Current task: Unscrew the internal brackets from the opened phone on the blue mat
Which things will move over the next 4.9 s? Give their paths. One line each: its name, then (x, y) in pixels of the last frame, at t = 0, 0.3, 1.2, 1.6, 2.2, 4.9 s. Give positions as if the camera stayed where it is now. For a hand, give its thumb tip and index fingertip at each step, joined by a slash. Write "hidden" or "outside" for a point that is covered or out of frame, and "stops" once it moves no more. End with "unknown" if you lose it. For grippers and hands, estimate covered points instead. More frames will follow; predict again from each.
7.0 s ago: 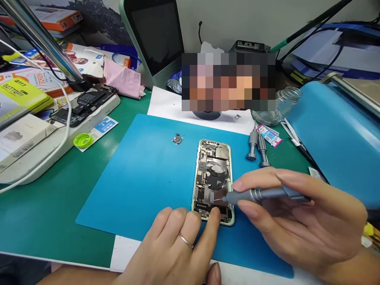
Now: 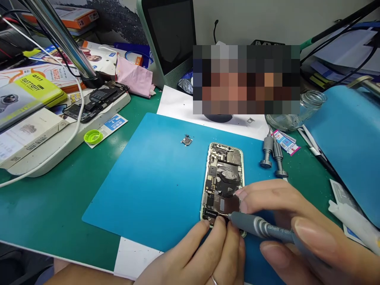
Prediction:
grey precision screwdriver: (270, 231) (270, 231) (271, 222) (276, 234) (281, 246) (340, 258)
left hand: (238, 275)/(245, 244) (227, 262)/(236, 242) (240, 280)/(247, 245) unknown
right hand: (261, 239)/(277, 228) (260, 230)/(242, 217) (259, 214)/(256, 202) unknown

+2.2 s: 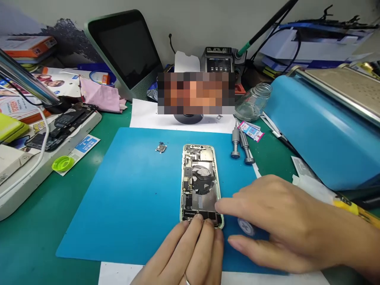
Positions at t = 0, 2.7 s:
right hand: (232, 226)/(222, 215) (227, 219)/(223, 213)

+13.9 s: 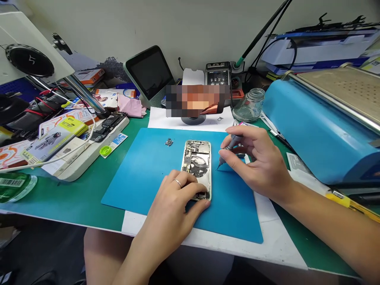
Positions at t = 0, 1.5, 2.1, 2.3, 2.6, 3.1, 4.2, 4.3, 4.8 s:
grey precision screwdriver: (232, 146) (220, 153) (225, 160) (226, 159) (223, 158) (225, 154) stops
left hand: (204, 196)/(209, 192) (197, 207)/(202, 189) (203, 181)/(208, 178) (202, 180)/(207, 183) (202, 179)/(206, 181) (202, 178)/(204, 178) (202, 180)/(205, 180) stops
right hand: (221, 152)/(225, 133) (219, 159)/(223, 127) (221, 163)/(228, 140) (219, 164)/(227, 141) (218, 159)/(226, 137) stops

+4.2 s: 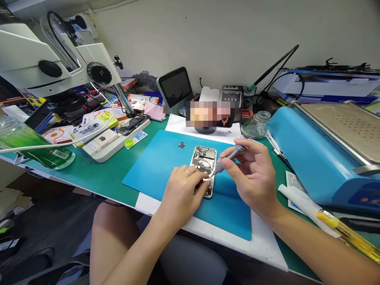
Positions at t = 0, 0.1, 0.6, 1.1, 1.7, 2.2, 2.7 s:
left hand: (206, 179)/(208, 181) (206, 179)/(208, 181) (206, 179)/(208, 181) (205, 179)/(208, 183) (205, 179)/(207, 183) (181, 168)/(184, 170) (175, 170)/(177, 162)
right hand: (223, 160)/(233, 143) (223, 159)/(233, 144) (223, 159)/(232, 144) (222, 160)/(232, 143) (221, 161)/(231, 144) (224, 158)/(234, 141) (218, 162)/(225, 141)

